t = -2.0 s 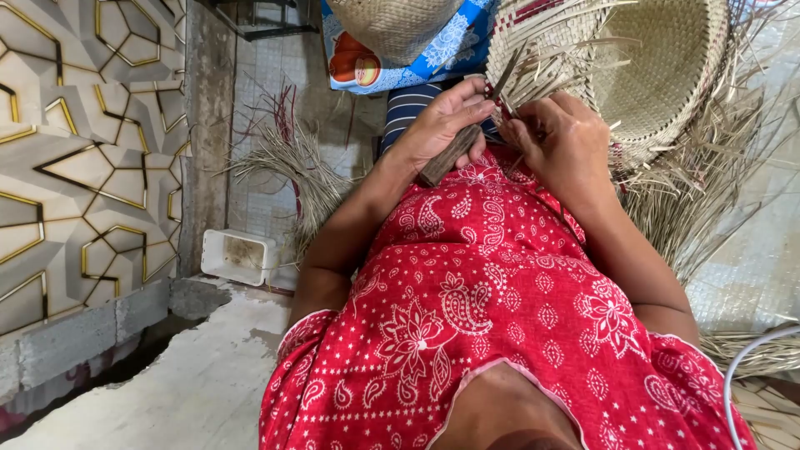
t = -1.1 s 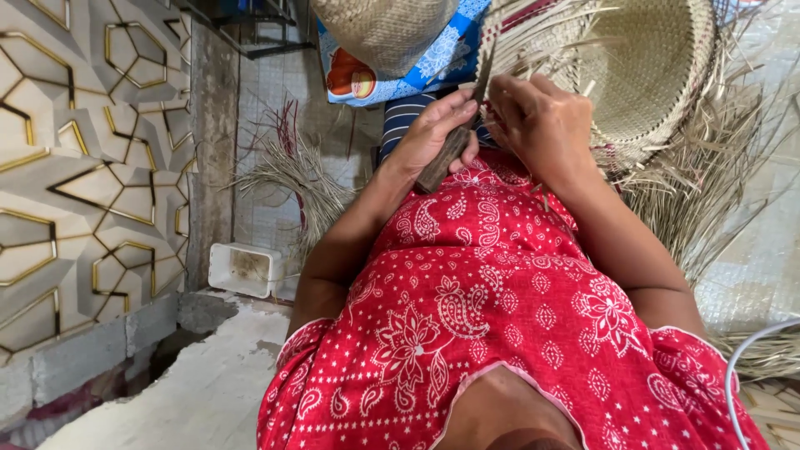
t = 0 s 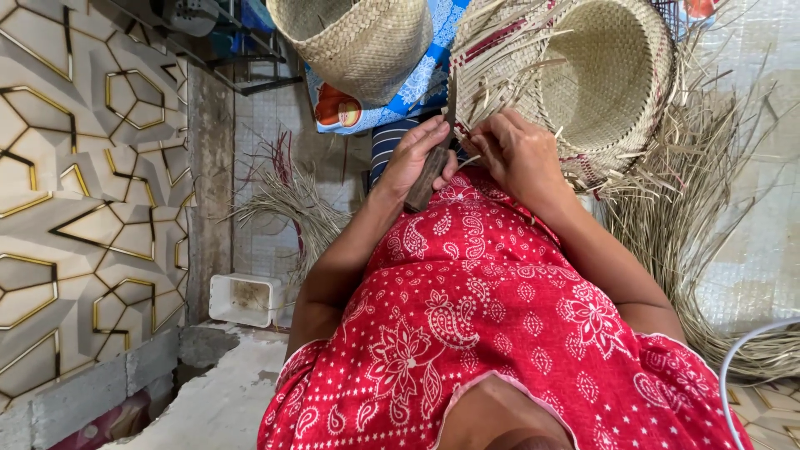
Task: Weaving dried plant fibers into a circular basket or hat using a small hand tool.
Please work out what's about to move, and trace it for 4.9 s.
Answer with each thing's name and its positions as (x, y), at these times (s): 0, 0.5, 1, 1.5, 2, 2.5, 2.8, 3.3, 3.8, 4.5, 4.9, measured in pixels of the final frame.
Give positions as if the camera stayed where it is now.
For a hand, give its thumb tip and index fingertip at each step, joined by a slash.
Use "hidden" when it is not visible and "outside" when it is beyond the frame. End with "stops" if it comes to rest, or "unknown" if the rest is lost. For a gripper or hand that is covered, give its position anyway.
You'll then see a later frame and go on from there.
left hand: (447, 128)/(457, 122) (447, 132)/(446, 128) (443, 131)/(444, 131) (447, 133)/(447, 139) (441, 129)/(443, 138) (443, 133)/(454, 126) (437, 125)/(451, 130) (438, 130)/(454, 122) (435, 131)/(453, 120) (438, 126)/(455, 124) (440, 133)/(457, 117)
right hand: (475, 141)/(481, 138) (616, 66)/(610, 56) (512, 101)/(520, 68) (529, 100)/(535, 64) (521, 104)/(530, 64) (515, 108)/(524, 62) (516, 105)/(525, 60) (517, 106)/(527, 59) (520, 103)/(528, 58) (490, 199)/(487, 196) (488, 146)/(497, 140)

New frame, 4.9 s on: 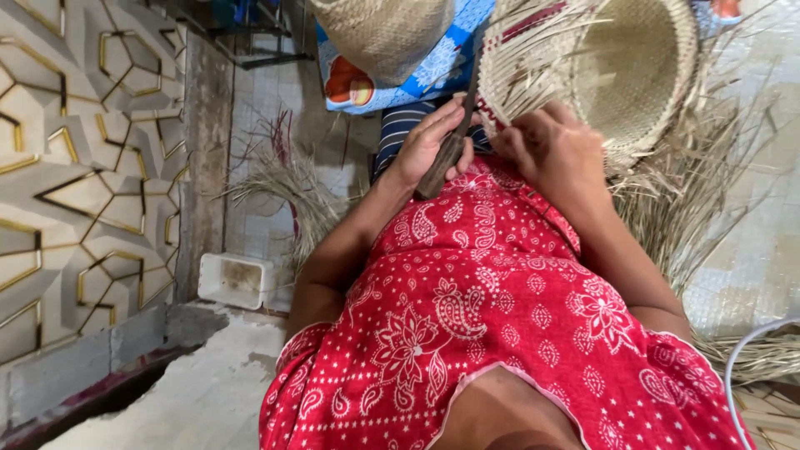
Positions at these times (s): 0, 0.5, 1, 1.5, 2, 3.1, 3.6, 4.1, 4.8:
wooden-handled knife: (460, 132) (461, 136) (464, 135) (466, 136) (471, 136) (473, 139) (471, 134) (469, 134) (473, 142)
unfinished woven straw hat with red trim: (590, 71) (590, 76) (591, 74) (592, 79) (597, 83) (595, 89) (596, 82) stops
left hand: (459, 120)/(478, 104) (460, 126)/(479, 113) (467, 121)/(489, 106) (475, 123)/(490, 110) (480, 120)/(493, 114) (484, 119)/(492, 114) (479, 112)/(486, 112) (477, 115)/(482, 113) (488, 119)/(494, 115)
right hand: (510, 136)/(519, 130) (498, 146)/(507, 145) (516, 140)/(525, 138) (515, 143)/(523, 138) (515, 141)/(521, 141) (514, 138)/(521, 141) (504, 157)/(513, 160) (499, 145)/(508, 149) (504, 117)/(504, 131)

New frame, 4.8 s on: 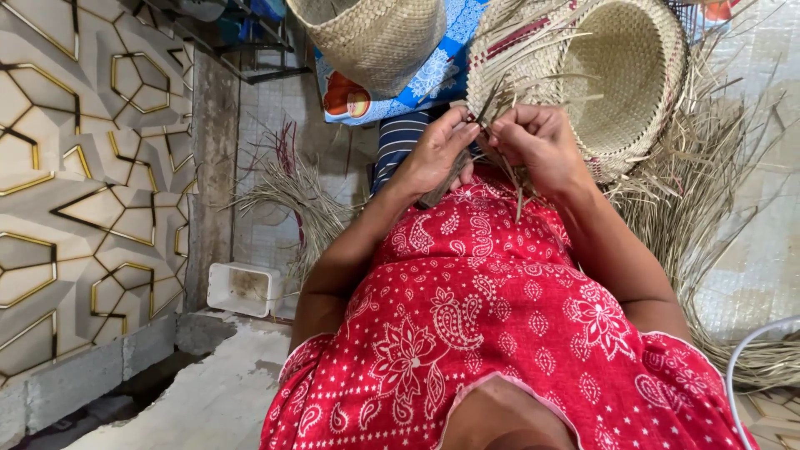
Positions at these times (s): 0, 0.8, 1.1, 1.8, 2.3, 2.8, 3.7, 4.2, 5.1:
left hand: (478, 127)/(484, 123) (468, 116)/(465, 95) (462, 122)/(471, 110) (461, 125)/(473, 115) (462, 124)/(476, 115) (468, 132)/(479, 125) (472, 130)/(477, 130) (471, 131)/(477, 133) (472, 129)/(480, 125)
right hand: (492, 125)/(493, 139) (533, 54)/(531, 81) unknown

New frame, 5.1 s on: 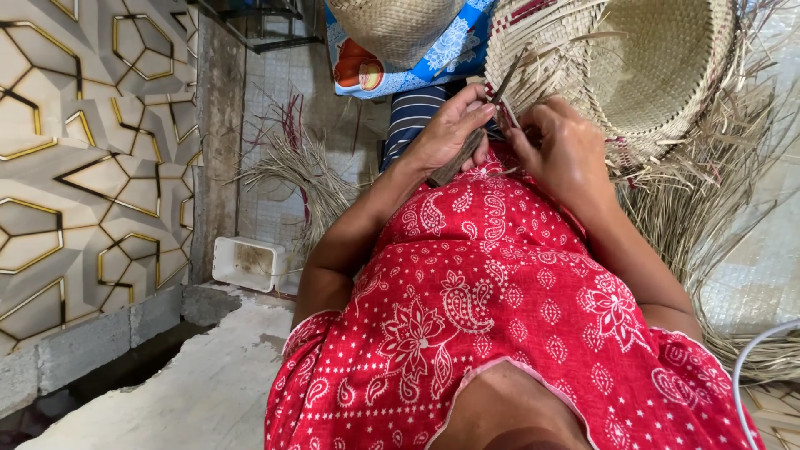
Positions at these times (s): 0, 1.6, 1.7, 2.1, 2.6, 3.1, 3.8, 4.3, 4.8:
wooden-handled knife: (480, 129) (474, 121) (475, 123) (475, 122) (473, 122) (473, 123) (474, 121) (473, 122) (470, 76)
unfinished woven straw hat with red trim: (610, 69) (613, 60) (616, 57) (613, 53) (612, 60) (614, 63) (613, 56) (613, 54) (592, 50)
left hand: (493, 109)/(501, 105) (487, 99)/(488, 101) (487, 100)/(493, 93) (485, 104)/(492, 94) (486, 105)/(489, 103) (485, 106)/(487, 104) (482, 106)/(486, 102) (484, 104)/(490, 98) (483, 46)/(502, 38)

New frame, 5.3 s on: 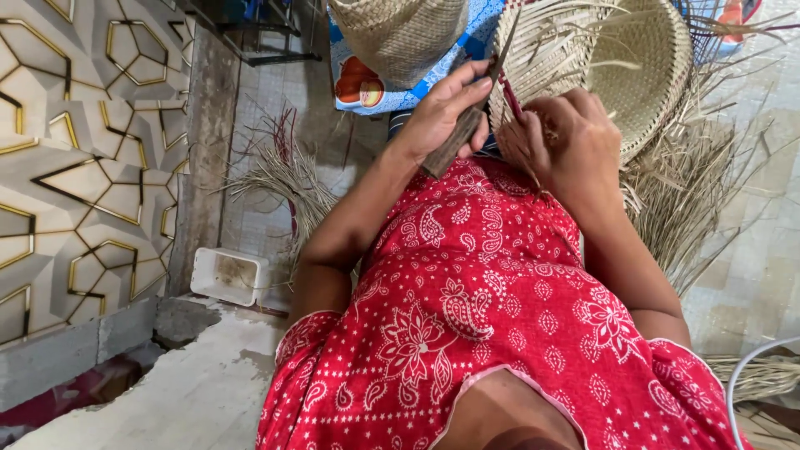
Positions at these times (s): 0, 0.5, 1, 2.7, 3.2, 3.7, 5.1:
wooden-handled knife: (476, 109) (479, 119) (479, 121) (468, 142) (459, 139) (459, 138) (464, 129)
left hand: (487, 88)/(502, 73) (493, 100)/(491, 98) (495, 102)/(492, 102) (476, 120)/(480, 113) (470, 115)/(473, 110) (466, 115)/(471, 104) (478, 126)/(485, 95)
right hand: (525, 117)/(533, 113) (525, 120)/(532, 123) (524, 123)/(531, 124) (499, 118)/(504, 121) (498, 7)/(503, 15) outside (515, 135)/(524, 132)

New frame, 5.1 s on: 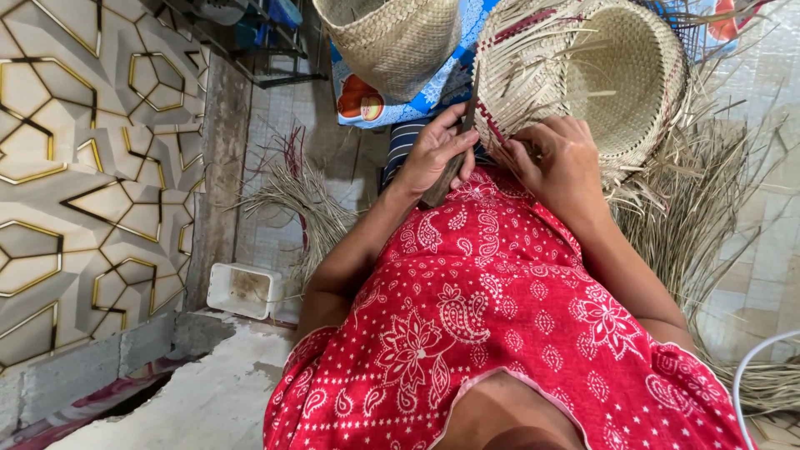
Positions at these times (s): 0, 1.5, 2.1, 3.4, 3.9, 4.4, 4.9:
left hand: (474, 139)/(480, 109) (470, 137)/(478, 101) (458, 129)/(480, 107) (483, 134)/(487, 133) (482, 135)/(485, 134) (482, 136)/(484, 133) (478, 132)/(484, 126)

